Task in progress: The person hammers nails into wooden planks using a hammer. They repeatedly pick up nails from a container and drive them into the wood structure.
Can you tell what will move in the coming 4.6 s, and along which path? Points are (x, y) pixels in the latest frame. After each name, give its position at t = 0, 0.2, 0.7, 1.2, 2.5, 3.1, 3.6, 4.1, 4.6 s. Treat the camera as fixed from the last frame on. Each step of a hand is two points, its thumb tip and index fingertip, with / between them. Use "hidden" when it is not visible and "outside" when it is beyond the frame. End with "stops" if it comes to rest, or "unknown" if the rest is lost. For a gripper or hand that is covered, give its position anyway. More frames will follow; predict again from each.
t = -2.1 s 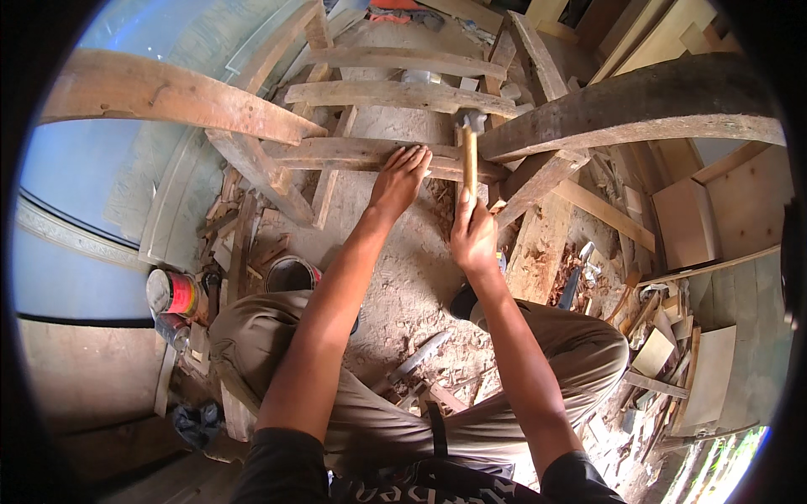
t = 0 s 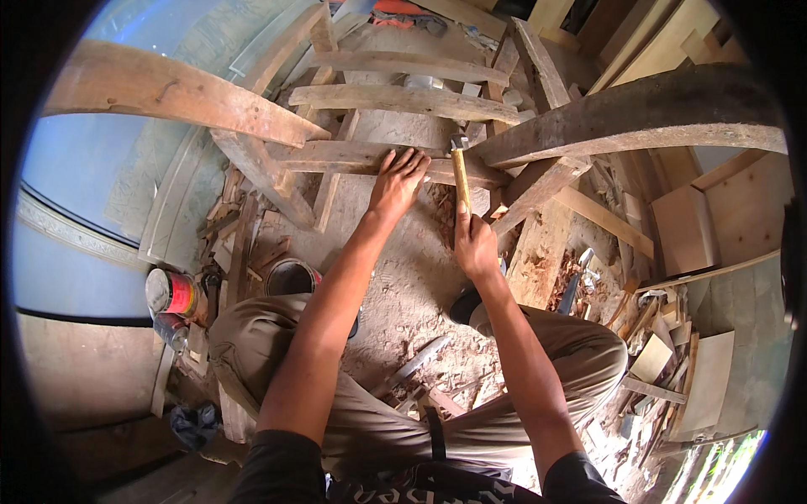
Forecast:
claw hammer with wooden handle: (462, 180) (458, 172) (460, 168) (458, 175) (471, 160) (484, 144) (464, 168) (468, 163) (473, 159)
right hand: (462, 205)/(466, 228) (460, 199)/(465, 224) (461, 197)/(464, 223) (459, 200)/(464, 223) (464, 198)/(463, 221) (481, 180)/(474, 209) (464, 190)/(465, 215) stops

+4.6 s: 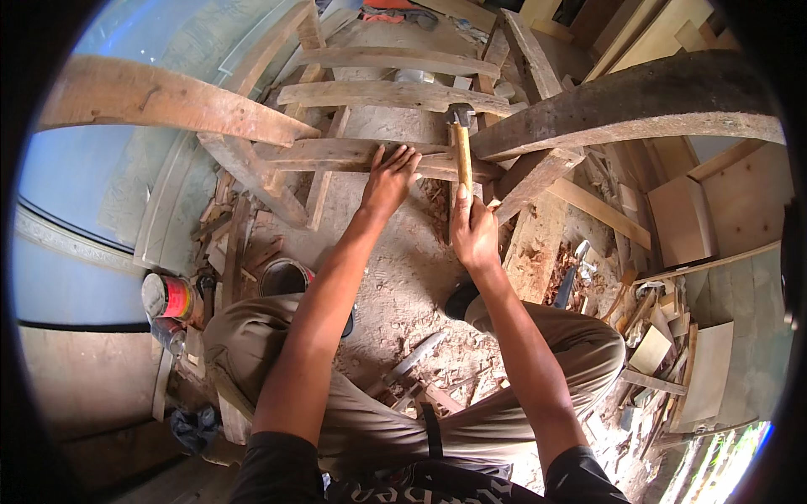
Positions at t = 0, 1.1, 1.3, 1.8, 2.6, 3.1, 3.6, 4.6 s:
claw hammer with wooden handle: (463, 156) (459, 170) (478, 195) (457, 239) (415, 211) (424, 152) (402, 152) (383, 169)
left hand: (417, 174)/(417, 155) (420, 168)/(416, 156) (421, 160)/(419, 158) (350, 132)/(352, 126) (350, 159)/(352, 138) (346, 152)/(345, 142) (312, 110)/(314, 113) (282, 131)/(280, 138)
right hand: (459, 190)/(459, 214) (460, 199)/(463, 216) (479, 222)/(472, 252) (455, 264)/(449, 289) (422, 240)/(403, 277) (435, 160)/(413, 206) (403, 156)/(385, 206) (367, 162)/(364, 201)

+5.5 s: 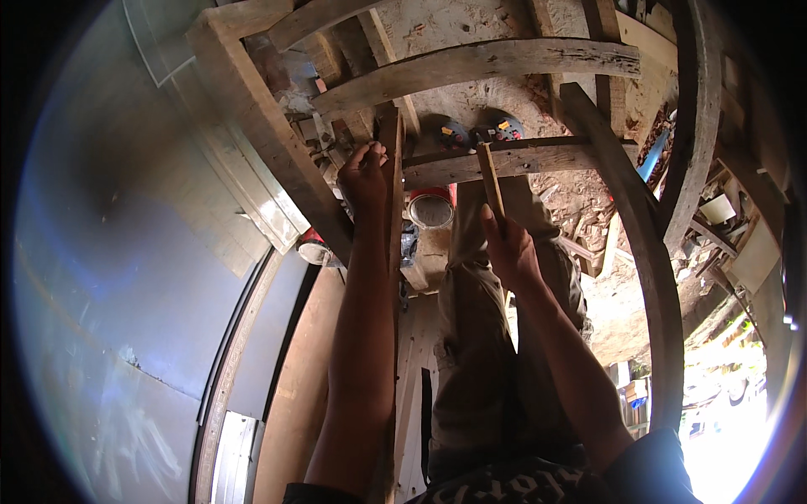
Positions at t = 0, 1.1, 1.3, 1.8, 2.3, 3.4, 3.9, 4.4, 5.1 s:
claw hammer with wooden handle: (490, 180) (480, 176) (478, 175) (457, 170) (476, 168) (478, 160) stops
left hand: (375, 146)/(377, 142) (377, 141)/(377, 138) (379, 141)/(377, 138) (379, 137)/(381, 135) (378, 135)/(380, 133) (397, 148)/(388, 146) (396, 146)/(388, 137) (393, 145)/(389, 141) (393, 143)/(392, 134)
right hand: (484, 212)/(490, 232) (475, 210)/(478, 236) (473, 208)/(475, 234) (460, 202)/(462, 223) (476, 199)/(479, 228) (478, 190)/(480, 215) stops

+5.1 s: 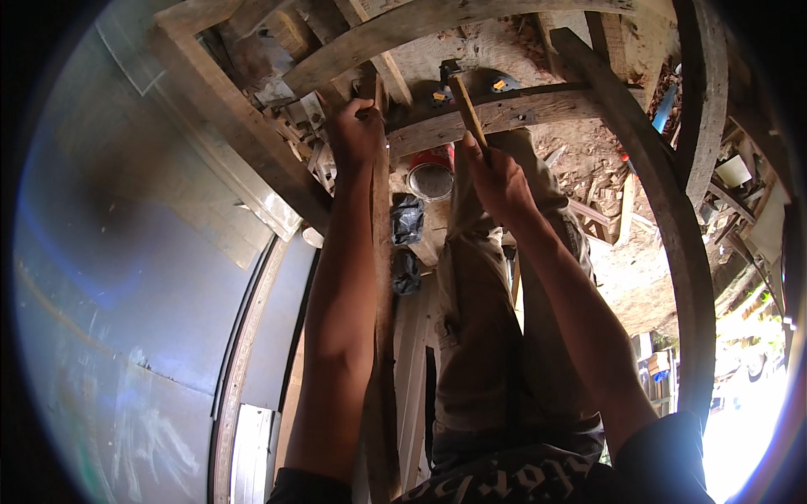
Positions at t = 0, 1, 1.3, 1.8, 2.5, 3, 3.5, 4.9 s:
claw hammer with wooden handle: (467, 111) (464, 105) (462, 106) (457, 107) (394, 86) (366, 86) (361, 76) (340, 38)
metal nail: hidden (378, 109) (372, 107) (364, 111) (359, 105) (353, 97) (354, 97) (361, 109)
left hand: (373, 109)/(371, 100) (376, 107)/(371, 102) (362, 98)/(358, 99) (348, 96)/(347, 95) (360, 99)/(356, 99) (367, 98)/(361, 99) (369, 97)/(364, 101) (399, 140)/(373, 145)
right hand: (467, 139)/(478, 169) (466, 131)/(479, 166) (466, 131)/(477, 167) (458, 136)/(469, 162) (427, 146)/(417, 112) (384, 102)/(404, 101) (387, 104)/(389, 91) (366, 83)/(393, 78)

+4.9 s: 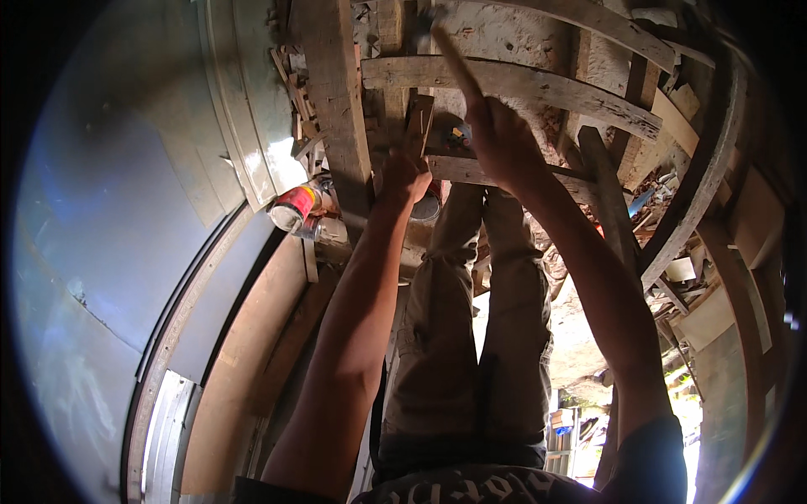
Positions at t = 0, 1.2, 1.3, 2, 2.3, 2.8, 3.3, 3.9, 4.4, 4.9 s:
claw hammer with wooden handle: (456, 66) (442, 126) (438, 123) (460, 93) (472, 93) (460, 128) (474, 54) (448, 126) (473, 81) (472, 151)
left hand: (425, 161)/(397, 155) (428, 167)/(408, 158) (429, 165)/(408, 156) (430, 163)/(409, 155) (432, 165)/(408, 157) (429, 165)/(410, 154) (432, 164)/(411, 155) (432, 164)/(412, 157) (438, 165)/(423, 158) (441, 165)/(426, 144)
right hand: (462, 116)/(474, 119) (454, 140)/(470, 146) (451, 138)/(468, 147) (460, 137)/(470, 132) (461, 152)/(473, 154) (475, 154)/(480, 156) (468, 125)/(476, 126) (470, 163)/(474, 148) (473, 148)/(477, 140) (465, 162)/(473, 150)

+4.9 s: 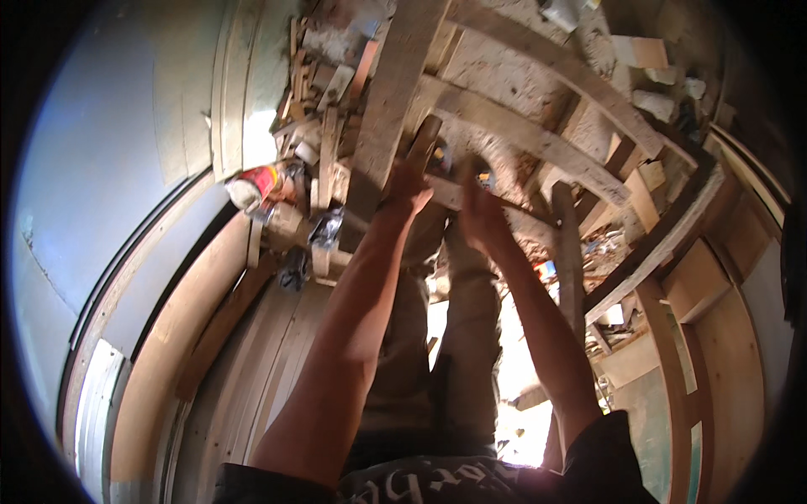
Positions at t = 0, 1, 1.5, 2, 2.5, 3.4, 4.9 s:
claw hammer with wooden handle: (470, 180) (487, 137) (430, 179) (489, 141) (446, 171) (510, 121) (545, 142)
left hand: (426, 182)/(417, 159) (416, 180)/(395, 169) (417, 177)/(401, 157) (415, 180)/(396, 167) (413, 179)/(395, 166) (414, 177)/(398, 170) (410, 176)/(401, 157)
right hand: (464, 189)/(470, 179) (465, 187)/(469, 184) (450, 199)/(457, 203) (472, 192)/(474, 195) (459, 196)/(457, 206) (484, 178)/(479, 182) (476, 187)/(477, 189)

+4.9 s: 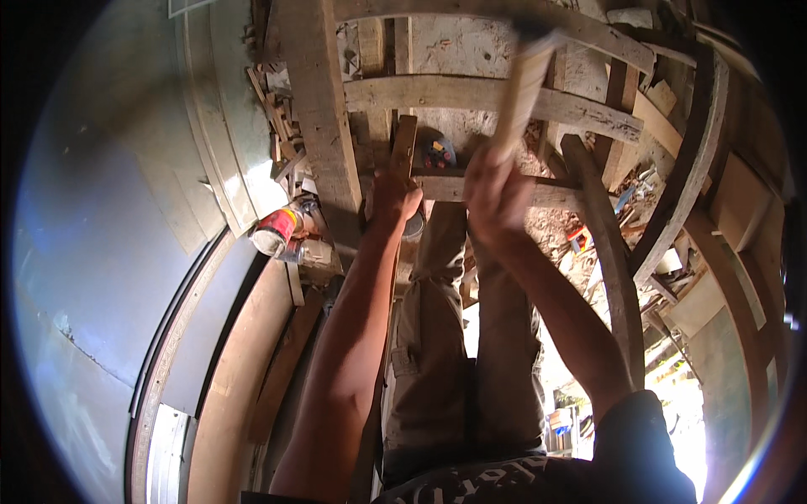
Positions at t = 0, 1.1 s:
claw hammer with wooden handle: (518, 94) (432, 172)
right hand: (459, 172)/(465, 174) (447, 201)/(452, 194)

